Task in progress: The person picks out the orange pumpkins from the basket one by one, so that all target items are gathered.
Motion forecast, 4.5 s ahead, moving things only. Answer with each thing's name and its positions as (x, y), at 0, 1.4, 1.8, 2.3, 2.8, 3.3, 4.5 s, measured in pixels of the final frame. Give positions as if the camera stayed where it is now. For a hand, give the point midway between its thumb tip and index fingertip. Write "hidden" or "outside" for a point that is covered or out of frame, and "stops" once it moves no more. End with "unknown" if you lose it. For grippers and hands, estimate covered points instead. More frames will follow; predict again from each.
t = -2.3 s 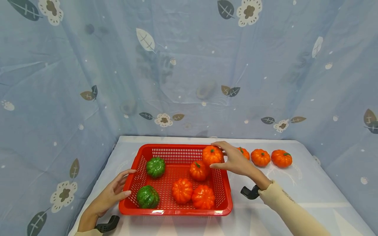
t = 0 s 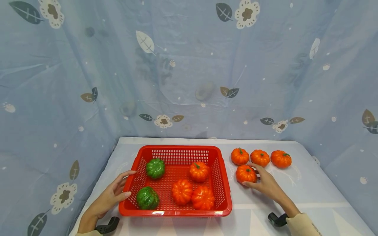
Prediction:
small orange pumpkin: (182, 191) (182, 191) (182, 191) (182, 191) (182, 193) (179, 186) (182, 183)
right hand: (244, 173) (208, 155) (189, 163) (174, 176) (176, 190) (174, 185) (178, 184)

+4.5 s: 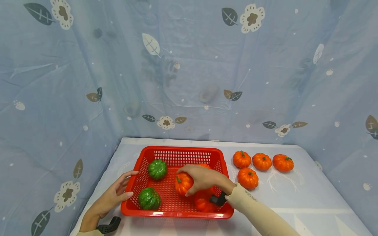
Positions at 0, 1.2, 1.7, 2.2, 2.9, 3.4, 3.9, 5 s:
small orange pumpkin: (184, 184) (207, 166) (222, 166) (240, 166) (265, 172) (273, 178) (271, 180) (271, 181)
right hand: (180, 186) (201, 167) (217, 166) (236, 165) (262, 170) (269, 176) (268, 179) (262, 161)

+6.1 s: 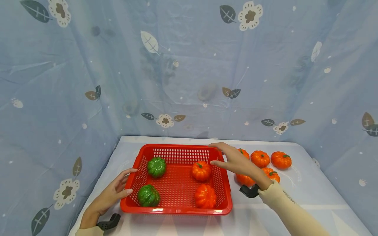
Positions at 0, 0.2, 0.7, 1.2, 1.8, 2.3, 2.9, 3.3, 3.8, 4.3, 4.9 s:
small orange pumpkin: (201, 170) (201, 170) (201, 170) (201, 171) (198, 172) (193, 165) (197, 160) (202, 160) (211, 158) (224, 157) (240, 158)
right hand: (208, 155) (200, 157) (191, 163) (195, 172) (192, 173) (188, 165) (192, 161) (197, 161) (207, 157) (220, 156) (237, 157)

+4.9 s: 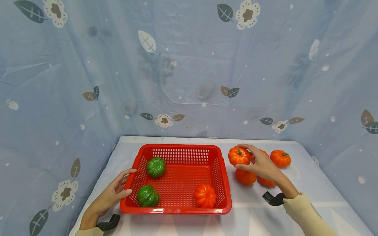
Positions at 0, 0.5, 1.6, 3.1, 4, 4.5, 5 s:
small orange pumpkin: (239, 157) (257, 160) (292, 169) (292, 172) (290, 175) stops
right hand: (236, 156) (253, 159) (289, 166) (293, 168) (290, 168) (270, 159) (247, 152)

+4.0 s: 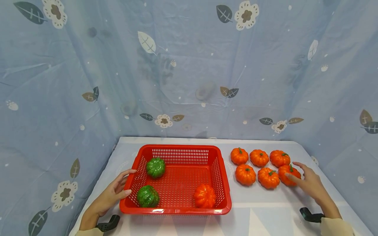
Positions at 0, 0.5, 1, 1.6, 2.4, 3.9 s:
right hand: (289, 168) (270, 159) (246, 152) (214, 157) (183, 171) (193, 197)

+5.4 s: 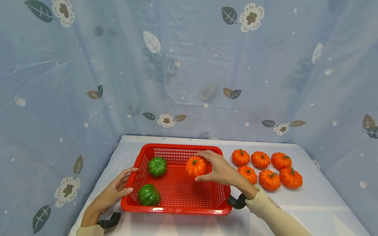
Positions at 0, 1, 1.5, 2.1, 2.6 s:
small orange pumpkin: (197, 167) (220, 169) (232, 172) (244, 180) (250, 193)
right hand: (193, 168) (217, 168) (229, 171) (242, 180) (248, 192)

